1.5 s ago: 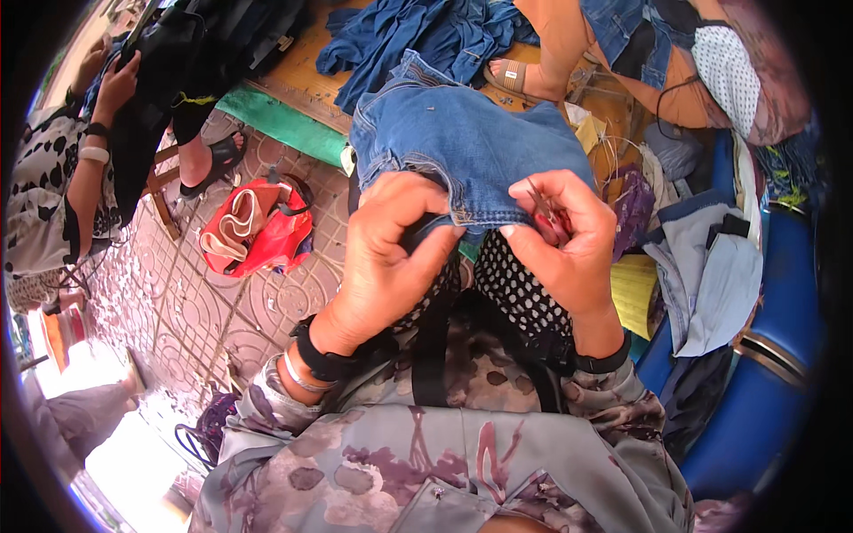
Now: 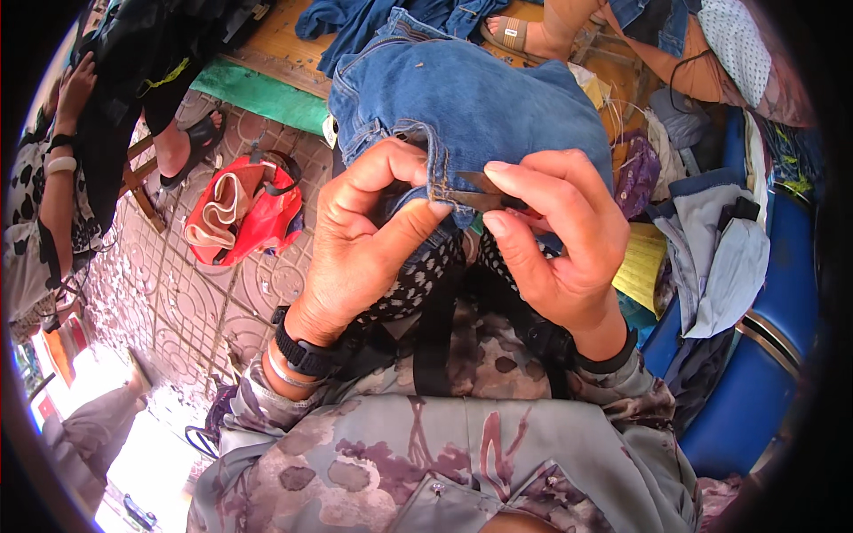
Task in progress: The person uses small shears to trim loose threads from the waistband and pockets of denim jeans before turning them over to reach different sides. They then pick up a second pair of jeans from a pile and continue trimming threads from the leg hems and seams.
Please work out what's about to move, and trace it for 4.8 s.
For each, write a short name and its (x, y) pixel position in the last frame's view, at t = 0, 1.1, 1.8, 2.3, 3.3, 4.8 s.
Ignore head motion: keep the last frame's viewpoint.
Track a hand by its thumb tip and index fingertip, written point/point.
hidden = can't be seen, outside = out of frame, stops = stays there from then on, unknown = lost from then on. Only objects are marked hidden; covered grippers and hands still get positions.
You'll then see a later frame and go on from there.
blue denim jeans: (469, 113) (472, 123) (511, 135) (520, 143) (517, 142) (498, 136)
small red-handled thread shears: (507, 201) (520, 218) (536, 228) (497, 221) (495, 225) (538, 222)
left hand: (445, 201)/(435, 188) (439, 208)/(432, 193) (435, 210)/(435, 204) (428, 212)/(425, 209) (428, 207)/(418, 208) (424, 198)/(416, 201)
right hand: (498, 206)/(502, 170) (511, 224)/(526, 190) (523, 240)/(547, 205) (502, 247)/(519, 209) (505, 240)/(515, 212) (526, 231)/(534, 203)

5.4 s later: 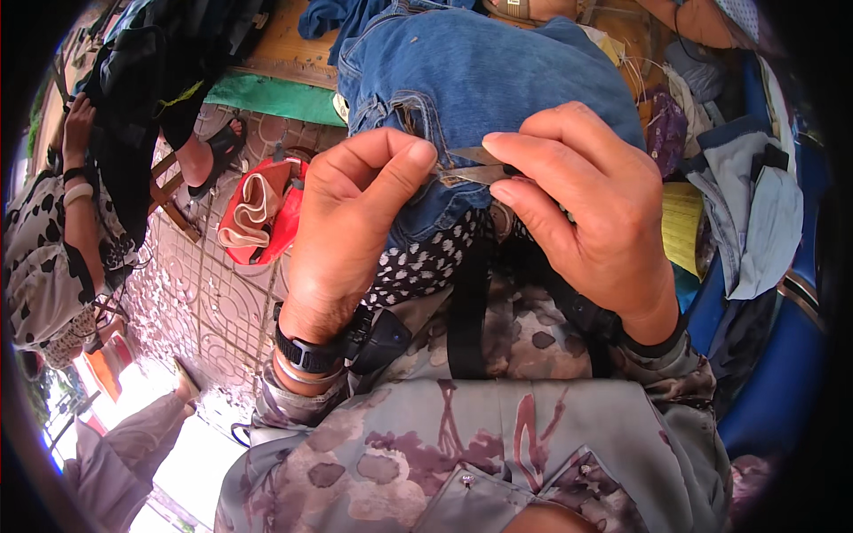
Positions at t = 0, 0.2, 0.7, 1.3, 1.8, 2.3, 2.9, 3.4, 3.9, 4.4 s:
blue denim jeans: (482, 87) (478, 88) (489, 88) (495, 91) (482, 87) (462, 85) (481, 83) (481, 89) stops
small red-handled thread shears: (496, 168) (526, 149) (539, 146) (544, 154) (559, 175) (462, 190) (471, 172) (533, 181) (510, 180) (510, 174)
left hand: (426, 148)/(436, 159) (439, 166)/(435, 173) (428, 180)/(423, 189) (424, 181)/(418, 177) (435, 152)/(440, 164) (434, 166)/(442, 167) (432, 156)/(437, 168) (429, 154)/(432, 163) unknown
right hand: (514, 183)/(506, 144) (520, 164)/(514, 126) (530, 156)/(531, 127) (533, 168)/(533, 136) (533, 185)/(520, 127) (479, 189)/(438, 148) (470, 178)/(452, 144) (518, 198)/(523, 150) (504, 192)/(511, 162) (502, 188)/(516, 164)

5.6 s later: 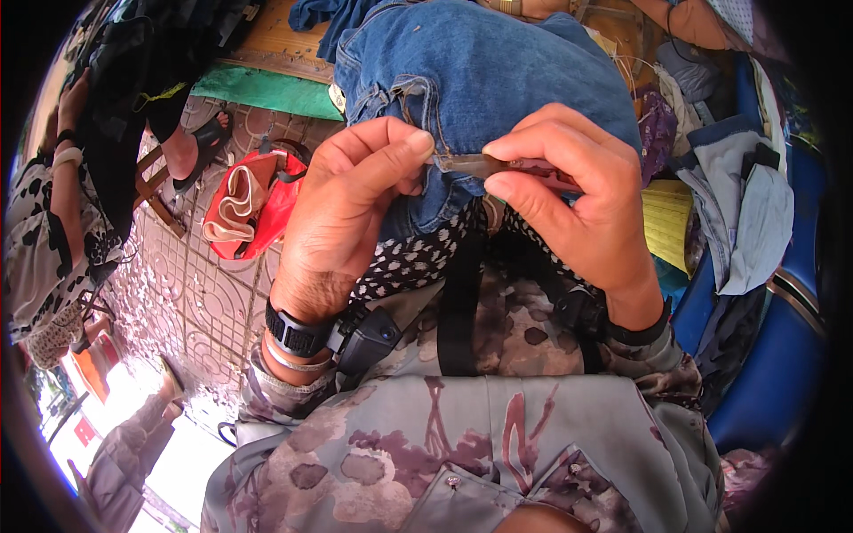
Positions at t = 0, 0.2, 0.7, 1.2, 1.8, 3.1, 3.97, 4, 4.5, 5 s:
blue denim jeans: (482, 80) (480, 80) (482, 81) (483, 79) (485, 83) (484, 83) (486, 83) (486, 83) (501, 71) (522, 79)
small red-handled thread shears: (504, 165) (498, 172) (500, 161) (527, 144) (515, 165) (522, 155) (527, 137) (527, 136) (500, 134) (507, 158)
left hand: (422, 140)/(426, 148) (420, 139)/(424, 147) (419, 140)/(423, 148) (419, 141)/(434, 151) (426, 137)/(439, 154) (423, 137)/(434, 153) (424, 140)/(435, 155) (424, 140)/(435, 155) (442, 150)/(447, 166) (428, 138)/(435, 145)
right hand: (495, 183)/(500, 154) (494, 183)/(501, 155) (489, 177)/(504, 154) (504, 158)/(520, 134) (514, 173)/(524, 144) (504, 168)/(516, 154) (511, 154)/(518, 141) (516, 147)/(522, 133) (478, 138)/(468, 108) (510, 161)/(505, 127)

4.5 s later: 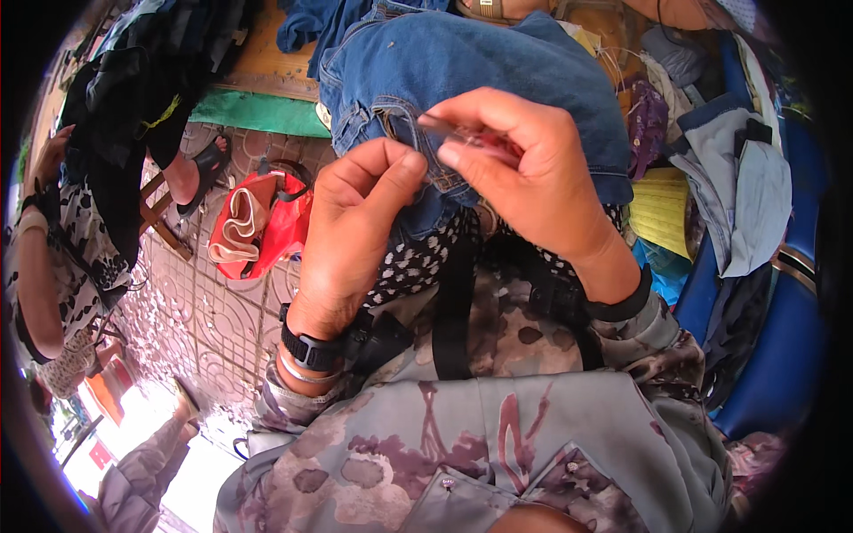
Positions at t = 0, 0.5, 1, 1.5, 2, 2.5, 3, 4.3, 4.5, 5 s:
blue denim jeans: (469, 77) (492, 82) (498, 73) (484, 71) (483, 77) (487, 79) hidden (493, 82) (486, 79) (467, 95)
small red-handled thread shears: (473, 139) (483, 161) (521, 136) (469, 138) (498, 90) (509, 136) (493, 144) (502, 141) (502, 158) (525, 175)
left hand: (420, 160)/(427, 174) (405, 149)/(414, 155) (445, 165)/(447, 148) (441, 163)/(445, 143) (442, 167)/(440, 151) (438, 164)/(436, 150) unknown
right hand: (452, 145)/(439, 117) (487, 164)/(477, 131) (487, 151)/(478, 122) (473, 142)/(460, 120) (473, 125)/(461, 106) (505, 147)/(501, 122) (491, 155)/(485, 134) (502, 155)/(494, 133) (501, 173)/(499, 141) (528, 180)/(519, 164)

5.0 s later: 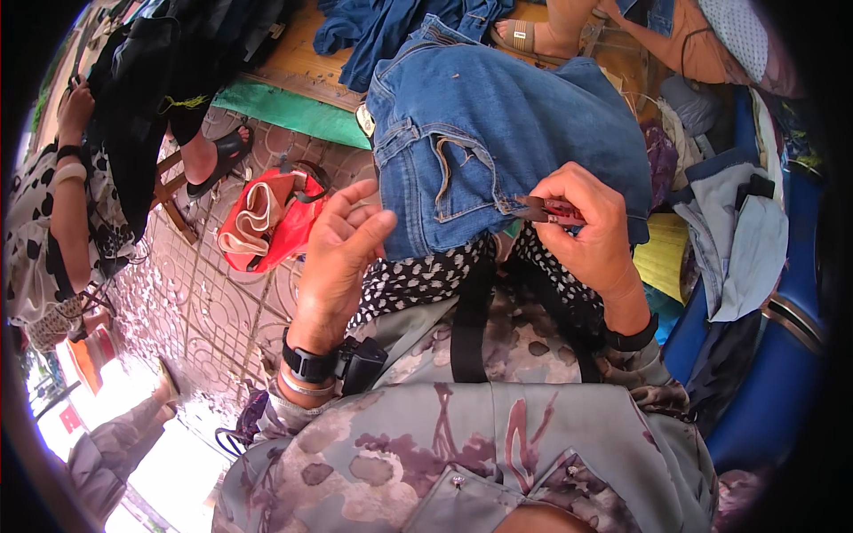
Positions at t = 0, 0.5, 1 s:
left hand: (383, 213)/(369, 186) (435, 205)/(428, 189) (404, 205)/(405, 199)

